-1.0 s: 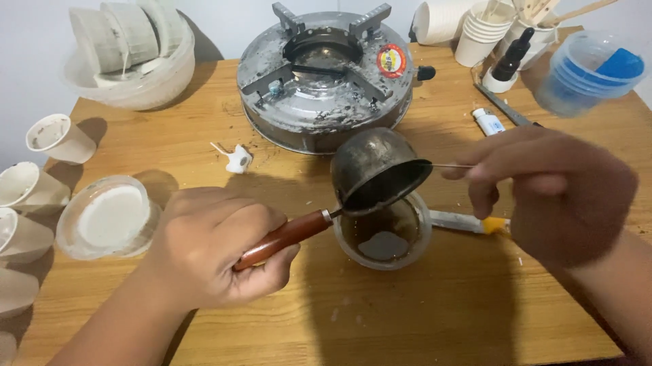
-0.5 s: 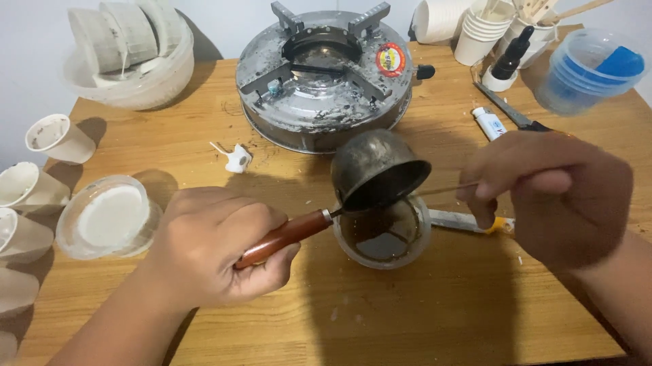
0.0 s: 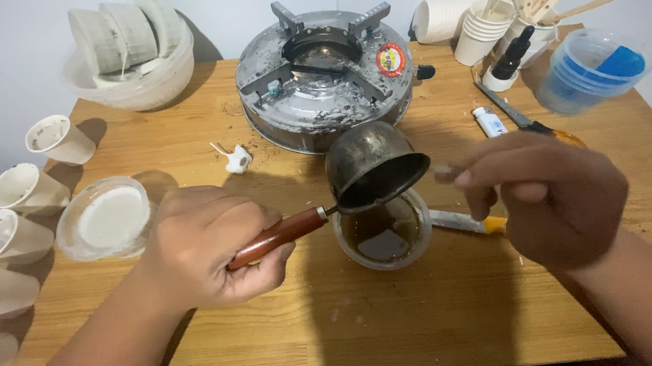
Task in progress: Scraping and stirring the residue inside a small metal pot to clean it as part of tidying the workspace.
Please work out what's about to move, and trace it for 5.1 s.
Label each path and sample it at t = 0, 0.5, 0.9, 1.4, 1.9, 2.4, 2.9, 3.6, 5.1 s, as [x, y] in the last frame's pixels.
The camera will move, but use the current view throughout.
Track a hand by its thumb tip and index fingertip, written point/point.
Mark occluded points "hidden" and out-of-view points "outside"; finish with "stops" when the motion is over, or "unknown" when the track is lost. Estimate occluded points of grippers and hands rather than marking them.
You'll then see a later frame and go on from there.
small metal pot with wooden handle: [372, 169] [373, 168] [374, 168] [373, 163] [366, 151] [330, 107] [334, 112] [339, 115] [341, 121]
metal spoon: [438, 171] [452, 178] [454, 175] [440, 166] [454, 185] [436, 163] [427, 201] [423, 194] [416, 192]
left hand: [285, 231]/[256, 244] [286, 231]/[264, 242] [287, 233]/[265, 240] [284, 229]/[249, 248] [277, 222]/[266, 236] [257, 200]/[246, 213] [259, 201]/[245, 220] [263, 206]/[250, 216] [264, 205]/[251, 219]
right hand: [524, 188]/[467, 179] [581, 172]/[493, 182] [577, 153]/[499, 175] [525, 183]/[467, 172] [571, 123]/[514, 165] [507, 109]/[478, 144] [473, 153]/[454, 183] [460, 143]/[446, 176] [453, 145]/[439, 176]

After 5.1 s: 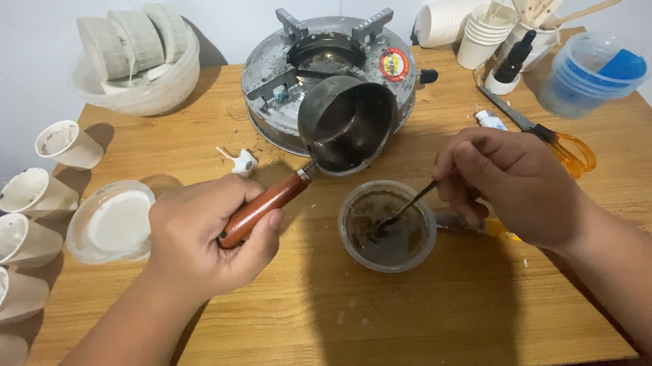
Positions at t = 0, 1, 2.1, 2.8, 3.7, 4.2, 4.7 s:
metal spoon: [420, 195] [430, 195] [421, 185] [421, 185] [428, 175] [422, 173] [436, 188]
right hand: [457, 149]/[443, 180] [458, 144]/[445, 181] [455, 145]/[440, 176] [456, 143]/[442, 174] [469, 123]/[451, 152] [465, 127]/[444, 160] [453, 147]/[442, 178]

